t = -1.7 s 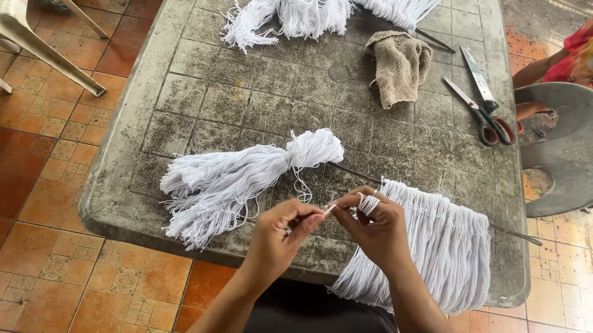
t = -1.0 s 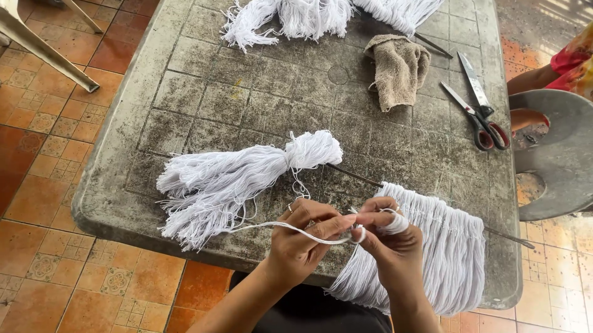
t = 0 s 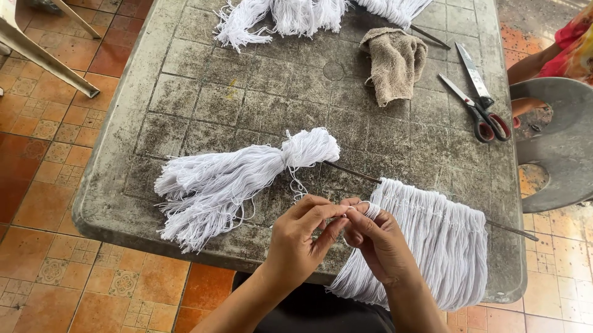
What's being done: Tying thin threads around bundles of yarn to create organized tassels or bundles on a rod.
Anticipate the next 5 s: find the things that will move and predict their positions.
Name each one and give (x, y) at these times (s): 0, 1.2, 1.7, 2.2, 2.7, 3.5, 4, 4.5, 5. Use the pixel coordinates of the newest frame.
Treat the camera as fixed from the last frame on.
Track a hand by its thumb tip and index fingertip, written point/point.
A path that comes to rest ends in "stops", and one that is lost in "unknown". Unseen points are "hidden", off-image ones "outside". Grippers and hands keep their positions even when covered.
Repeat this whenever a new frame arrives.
small bunch of looped white threads: (372, 212) (366, 212) (367, 209) (375, 209) (381, 235) (361, 223) (363, 224) (359, 232) (384, 222)
thin white thread: (348, 209) (335, 215) (333, 215) (336, 212) (343, 224) (345, 220) hidden hidden hidden
left hand: (344, 219)/(344, 207) (331, 213)/(328, 219) (332, 213)/(327, 221) (335, 216)/(334, 214) (339, 238)/(334, 241) (349, 223)/(342, 212) (350, 229)/(353, 218) (342, 223)/(341, 215) (356, 234)/(350, 250)
right hand: (350, 214)/(347, 215) (330, 222)/(330, 216) (337, 222)/(335, 216) (340, 221)/(344, 218) (343, 219)/(352, 219) (370, 207)/(351, 203) (363, 223)/(333, 225) (346, 237)/(320, 237) (419, 209)/(386, 175)

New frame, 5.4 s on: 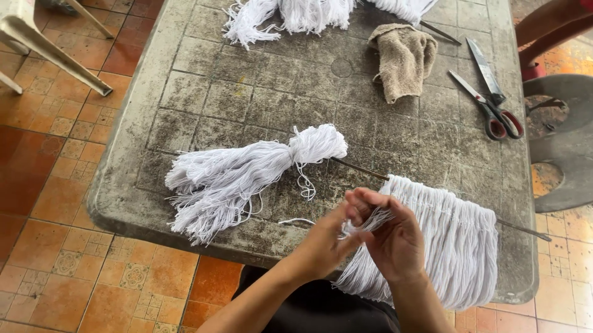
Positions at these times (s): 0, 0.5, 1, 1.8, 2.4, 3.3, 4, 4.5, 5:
small bunch of looped white threads: (372, 222) (408, 218) (375, 211) (393, 223) (409, 234) (434, 229) (435, 227) (445, 223) (375, 230)
thin white thread: hidden (305, 183) (317, 204) (345, 256) (299, 234) (338, 198) (344, 201) (353, 182) (333, 223)
left hand: (369, 234)/(365, 224) (307, 199)/(305, 198) (344, 249)/(347, 242) (327, 249)/(324, 263) (310, 206)/(309, 190) (303, 207)/(297, 191) (309, 198)/(305, 199) (303, 200)/(298, 202) (332, 226)/(323, 224)
right hand: (393, 202)/(374, 200) (522, 232)/(498, 247) (324, 231)/(326, 194) unknown

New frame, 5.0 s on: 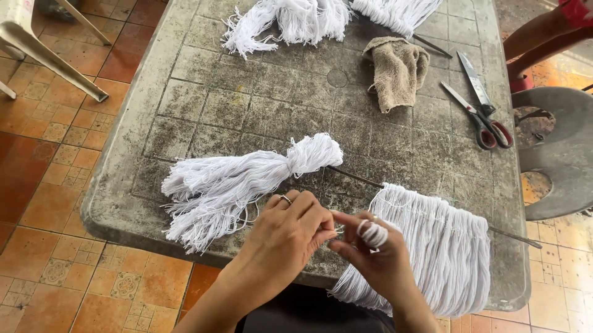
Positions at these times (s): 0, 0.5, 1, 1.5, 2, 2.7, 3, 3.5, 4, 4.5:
small bunch of looped white threads: (374, 233) (366, 232) (379, 231) (441, 216) (364, 210) (391, 219) (382, 211) (375, 212) (367, 213) (375, 212)
thin white thread: (334, 227) (340, 225) (346, 217) (338, 190) (337, 210) (323, 219) (320, 217) (350, 219) stops
left hand: (333, 229)/(324, 227) (339, 234)/(336, 230) (348, 242)/(346, 213) (240, 198)/(244, 194) (329, 211)/(330, 202) (338, 223)/(341, 222) (337, 225)/(341, 215) (341, 217)/(338, 216) (339, 220)/(343, 210) (344, 222)/(350, 209)
right hand: (334, 245)/(336, 218) (334, 237)/(334, 245) (348, 228)/(348, 222) (448, 186)/(452, 192) (333, 217)/(335, 213) (351, 234)/(351, 227) (349, 227)/(349, 223) (347, 222)/(348, 219) (355, 227)/(354, 226) (359, 216)/(353, 233)

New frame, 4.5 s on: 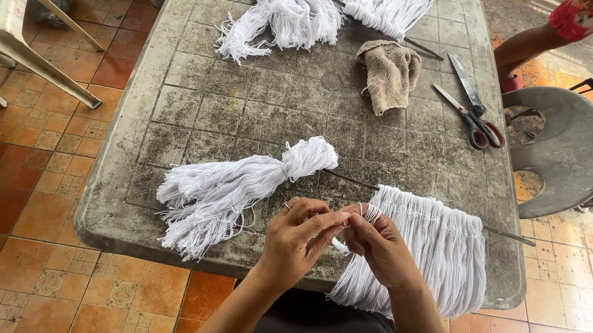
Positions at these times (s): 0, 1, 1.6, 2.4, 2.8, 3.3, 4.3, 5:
small bunch of looped white threads: (370, 215) (362, 217) (370, 218) (360, 228) (370, 225) (370, 226) (380, 222) (420, 223)
thin white thread: (347, 222) (335, 221) (331, 219) (344, 226) hidden hidden hidden hidden
left hand: (340, 225)/(345, 212) (327, 216)/(325, 222) (318, 221)/(316, 225) (338, 213)/(337, 203) (354, 232)/(351, 227) (352, 232)/(356, 219) (357, 236)/(362, 243) (299, 196)/(292, 192)
right hand: (354, 218)/(349, 236) (341, 220)/(339, 232) (339, 223)/(338, 226) (355, 236)/(354, 244) (392, 216)/(359, 188) (366, 227)/(333, 221) (406, 209)/(376, 184) (569, 225)/(554, 253)

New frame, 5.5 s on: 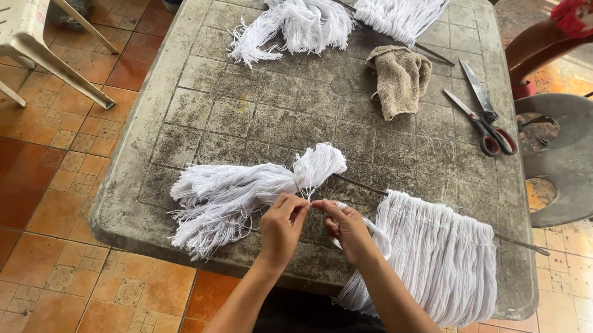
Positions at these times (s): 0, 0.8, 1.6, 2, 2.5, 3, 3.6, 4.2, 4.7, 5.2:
small bunch of looped white threads: (372, 228) (344, 202) (429, 259) (443, 262) (440, 244) (431, 240) (433, 229) (432, 230) (442, 218) (408, 226)
thin white thread: (309, 197) (314, 200) (335, 220) (340, 222) (349, 205) (349, 213) (351, 203) (343, 210) (331, 220) (329, 220)
left hand: (310, 206)/(308, 209) (301, 199)/(308, 193) (365, 262)/(373, 279) (299, 211)/(301, 206) (310, 203)/(315, 224) (327, 226)/(329, 225) (326, 229)/(323, 235) (283, 210)/(282, 207) (289, 225)/(283, 223) (286, 215)/(282, 218)
right hand: (324, 203)/(316, 205) (321, 210)/(320, 209) (446, 233)/(439, 227) (461, 216)/(457, 213) (420, 229)/(422, 210) (445, 217)/(439, 216) (469, 193)/(457, 198) (452, 210)/(462, 188) (414, 239)/(413, 201) (384, 250)/(372, 218)

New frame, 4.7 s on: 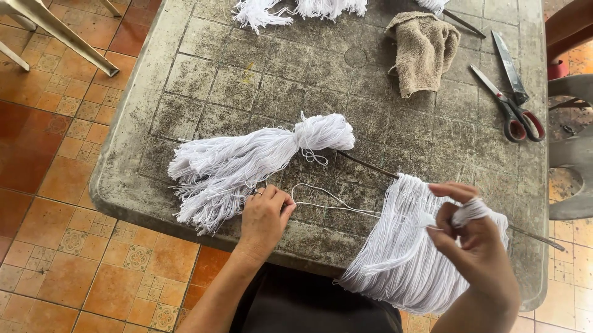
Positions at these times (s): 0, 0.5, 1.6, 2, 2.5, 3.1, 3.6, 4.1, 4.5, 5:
small bunch of looped white threads: (463, 214) (422, 219) (383, 215) (415, 206) (481, 212) (388, 198) (416, 222) (408, 213) (392, 209) (379, 207)
thin white thread: (338, 205) (336, 204) (342, 232) (366, 218) (357, 186) (345, 209) (311, 228) (373, 223) (365, 213) (345, 210)
left hand: (294, 208)/(288, 205) (291, 197)/(287, 200) (344, 216)/(338, 214) (359, 229)/(374, 215) (301, 190)/(302, 190) (327, 226)/(333, 233) (354, 231)/(352, 224) (368, 236)/(358, 230) (351, 222)/(362, 212) (332, 205)/(335, 214)
right hand: (429, 234)/(431, 193) (393, 242)/(384, 207) (347, 228)/(343, 220) (386, 207)/(382, 206) (439, 197)/(442, 199) (350, 207)/(349, 195) (365, 236)/(371, 226) (368, 222)/(368, 214) (365, 220)/(364, 227) (360, 212)/(364, 231)

